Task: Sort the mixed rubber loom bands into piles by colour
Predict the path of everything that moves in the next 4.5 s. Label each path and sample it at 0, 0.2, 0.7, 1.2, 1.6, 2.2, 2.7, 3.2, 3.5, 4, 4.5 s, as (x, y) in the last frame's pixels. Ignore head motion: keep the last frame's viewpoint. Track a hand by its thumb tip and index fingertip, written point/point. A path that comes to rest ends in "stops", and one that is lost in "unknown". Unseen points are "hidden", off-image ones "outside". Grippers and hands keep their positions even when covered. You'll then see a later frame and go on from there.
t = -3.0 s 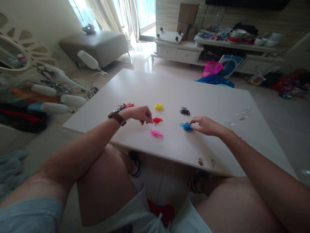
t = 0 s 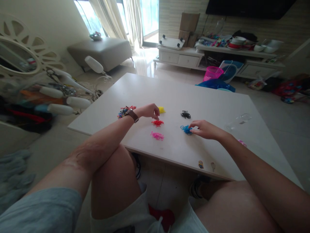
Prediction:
left hand: (158, 120)/(158, 117) (150, 107)/(149, 107) (128, 116)/(127, 114) (127, 117)/(126, 116) (125, 119)/(125, 117) (131, 122)/(130, 121) (129, 122)/(127, 121) (125, 123)/(126, 122) (126, 125)/(126, 123) (126, 121)/(125, 121) (124, 124)/(124, 123)

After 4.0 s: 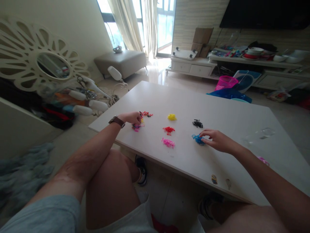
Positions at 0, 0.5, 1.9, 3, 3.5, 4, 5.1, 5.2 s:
black loom band: hidden hidden (190, 131) (186, 127) (188, 131) (188, 131) (202, 125) hidden
pink loom band: hidden hidden hidden hidden hidden (186, 133) (170, 139) hidden
left hand: (139, 125)/(138, 126) (137, 128)/(137, 128) (190, 132)/(189, 132) (189, 127)/(187, 127) (191, 131)/(189, 131) (189, 134)/(186, 131) (169, 138)/(170, 139) (170, 138)/(169, 138)
right hand: (202, 140)/(198, 140) (202, 140)/(198, 140) (199, 137)/(194, 135) (195, 140)/(188, 129) (194, 139)/(187, 130) (193, 140)/(185, 131) (204, 132)/(202, 123) (203, 131)/(202, 123)

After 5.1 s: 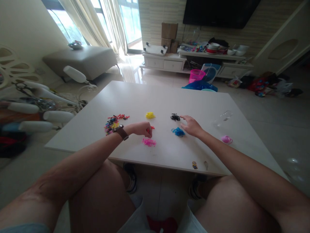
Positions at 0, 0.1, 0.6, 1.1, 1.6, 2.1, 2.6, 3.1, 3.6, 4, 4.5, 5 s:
yellow loom band: hidden hidden hidden hidden hidden hidden hidden hidden hidden hidden (114, 120) (131, 121)
left hand: (150, 138)/(150, 138) (150, 137)/(150, 138) (134, 118)/(132, 119) (118, 124)/(117, 123) (116, 125)/(115, 124) (115, 122)/(114, 120) (114, 125)/(113, 122) (113, 127)/(114, 125) (113, 124)/(114, 123) (115, 123)/(113, 122) (116, 122)/(114, 120) (133, 121)/(131, 120)
right hand: (181, 124)/(179, 116) (181, 123)/(179, 116) (181, 121)/(180, 113) (181, 123)/(179, 116) (182, 124)/(180, 118) (182, 124)/(179, 119) (181, 125)/(179, 121) (181, 126)/(179, 123) (181, 126)/(178, 124) (181, 126)/(178, 125) (181, 127)/(178, 125) (178, 128)/(175, 126)

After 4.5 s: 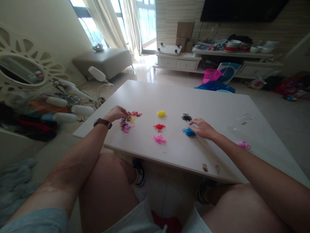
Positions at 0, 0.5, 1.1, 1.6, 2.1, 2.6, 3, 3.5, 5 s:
yellow loom band: (128, 116) (144, 118) (178, 128) (178, 128) (180, 127) (165, 114) (162, 112) hidden hidden
blue loom band: hidden hidden hidden hidden (182, 129) (183, 128) (184, 126) (182, 126) (191, 129)
left hand: (130, 118)/(129, 116) (146, 118)/(144, 117) (179, 129)/(178, 127) (180, 131)/(178, 128) (179, 128)/(179, 127) (166, 117)/(165, 115) (163, 113)/(162, 111) (171, 122)/(171, 120) (160, 132)/(165, 125)
right hand: (192, 128)/(189, 126) (189, 129)/(186, 126) (180, 130)/(178, 127) (181, 128)/(179, 129) (182, 128)/(182, 128) (183, 127)/(183, 128) (185, 126)/(185, 126) (181, 127)/(184, 126) (191, 130)/(191, 130)

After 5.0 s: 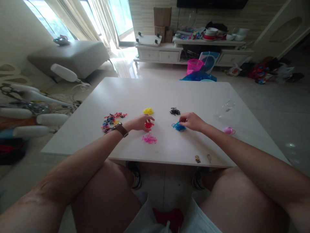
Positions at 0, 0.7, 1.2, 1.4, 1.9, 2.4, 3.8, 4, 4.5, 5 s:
left hand: (149, 131)/(154, 123) (123, 110)/(122, 109) (112, 126)/(108, 124) (112, 122)/(108, 122) (108, 122)/(107, 118) (108, 123)/(106, 121) (107, 123)/(108, 120) (105, 123)/(108, 121) (107, 123)/(108, 119) (110, 120)/(106, 121)

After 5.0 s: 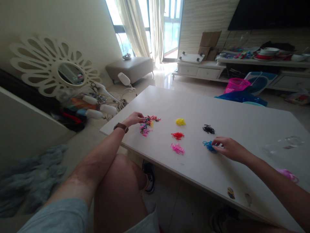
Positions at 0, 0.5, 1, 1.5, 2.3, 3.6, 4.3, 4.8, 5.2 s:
blue loom band: hidden hidden hidden hidden (201, 142) (207, 142) (213, 145) hidden hidden
left hand: (148, 120)/(144, 120) (147, 122)/(145, 121) (148, 121)/(145, 120) (150, 119)/(147, 118) (202, 143)/(203, 136) (209, 144)/(203, 141) (203, 142)/(199, 140) stops
right hand: (212, 146)/(212, 148) (212, 146)/(211, 149) (212, 146)/(212, 149) (212, 145)/(212, 147) (208, 147)/(206, 144) (211, 142)/(209, 143) (216, 147)/(215, 147) (203, 146)/(202, 145) (208, 143)/(206, 145)

